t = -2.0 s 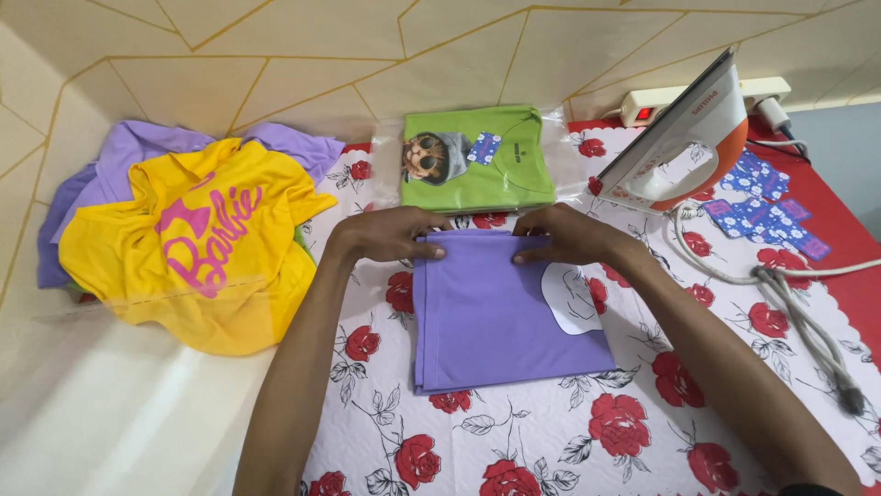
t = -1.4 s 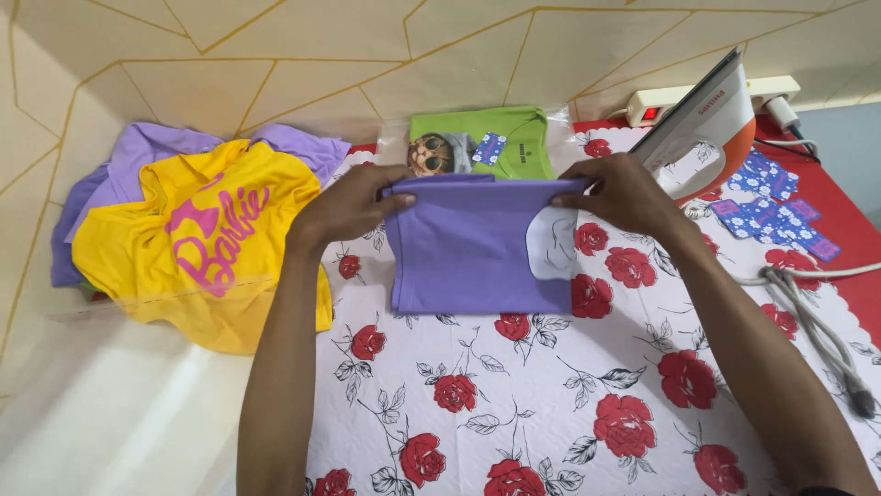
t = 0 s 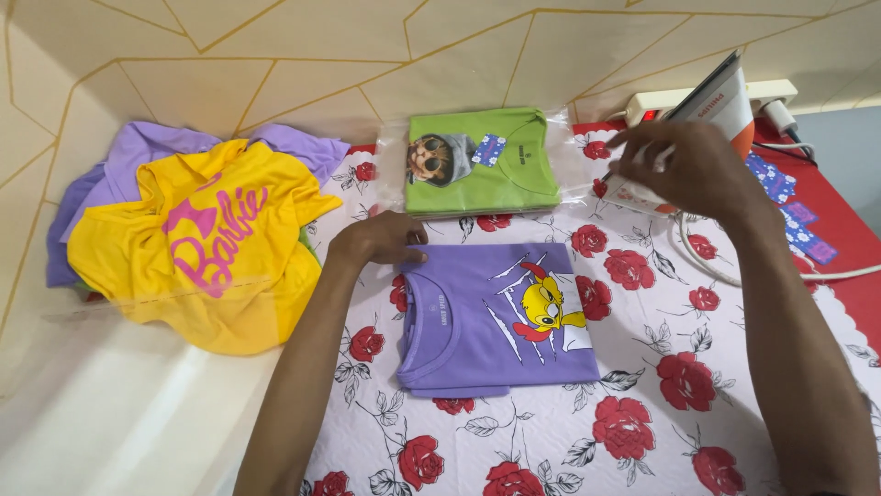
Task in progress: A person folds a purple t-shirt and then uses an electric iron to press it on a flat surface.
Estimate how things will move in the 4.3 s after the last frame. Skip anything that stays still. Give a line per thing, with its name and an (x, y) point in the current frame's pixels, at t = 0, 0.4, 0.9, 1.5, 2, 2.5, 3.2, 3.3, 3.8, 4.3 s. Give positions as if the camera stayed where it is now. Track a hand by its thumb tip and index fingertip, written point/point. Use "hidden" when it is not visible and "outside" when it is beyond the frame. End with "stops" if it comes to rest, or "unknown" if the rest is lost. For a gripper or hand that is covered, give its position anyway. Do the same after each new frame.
white and orange electric iron: (709, 117) (709, 117) (682, 135) (525, 285) (512, 285) (504, 288) (473, 273) (473, 272) (475, 266) (487, 266)
left hand: (423, 258)/(423, 246) (413, 249)/(412, 253) (413, 248)/(416, 250) (410, 248)/(421, 247) (409, 249)/(421, 246) (409, 246)/(422, 243) (410, 241)/(418, 245) (405, 239)/(416, 242) (408, 240)/(418, 242) (407, 247)/(419, 244)
right hand: (619, 172)/(610, 156) (703, 139)/(733, 155) (718, 151)/(705, 143) (499, 274)/(498, 244) (494, 262)/(483, 235) (482, 260)/(482, 237) (452, 253)/(450, 228) (449, 249)/(448, 227) (450, 245)/(447, 222) (464, 246)/(462, 223)

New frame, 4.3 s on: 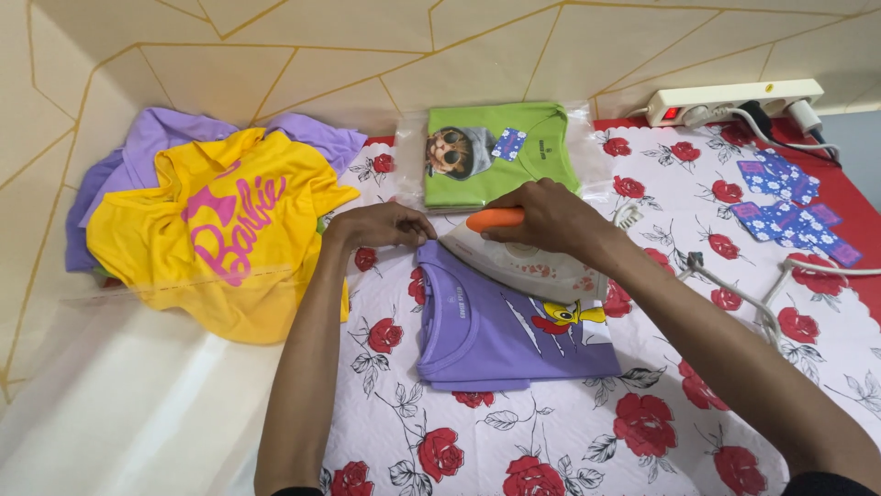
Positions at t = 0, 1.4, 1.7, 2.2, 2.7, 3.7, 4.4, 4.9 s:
white and orange electric iron: (524, 258) (571, 297) (578, 315) (574, 344) (563, 360) (539, 348) (606, 321) (651, 325)
right hand: (486, 239)/(483, 217) (534, 293)/(519, 264) (544, 322)/(516, 293) (544, 344)/(522, 310) (538, 371)/(509, 338) (507, 343)/(491, 313) (567, 303)/(557, 277) (611, 299)/(613, 276)

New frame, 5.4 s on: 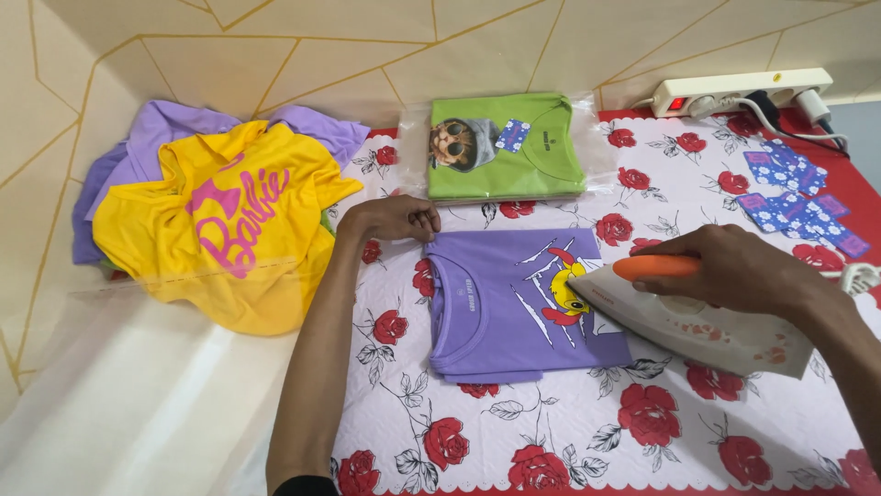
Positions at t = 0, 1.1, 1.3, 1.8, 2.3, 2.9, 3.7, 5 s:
purple t-shirt with yellow cartoon print: (523, 303) (523, 303) (523, 303) (523, 303) (523, 303) (544, 298) (512, 281) (540, 294)
white and orange electric iron: (688, 314) (591, 251) (631, 253) (726, 242) (740, 108) (733, 129) (742, 135) (742, 135)
left hand: (430, 238)/(437, 235) (435, 240)/(442, 232) (434, 240)/(440, 232) (429, 238)/(439, 235) (439, 238)/(443, 235) (439, 246)/(435, 236) (417, 224)/(424, 211) (457, 228)/(458, 203)
right hand: (647, 288)/(638, 259) (554, 220)/(561, 203) (603, 214)/(610, 196) (696, 197)/(705, 189) (830, 61)/(798, 121) (821, 103)/(761, 126) outside/(879, 122) (614, 279)/(594, 269)

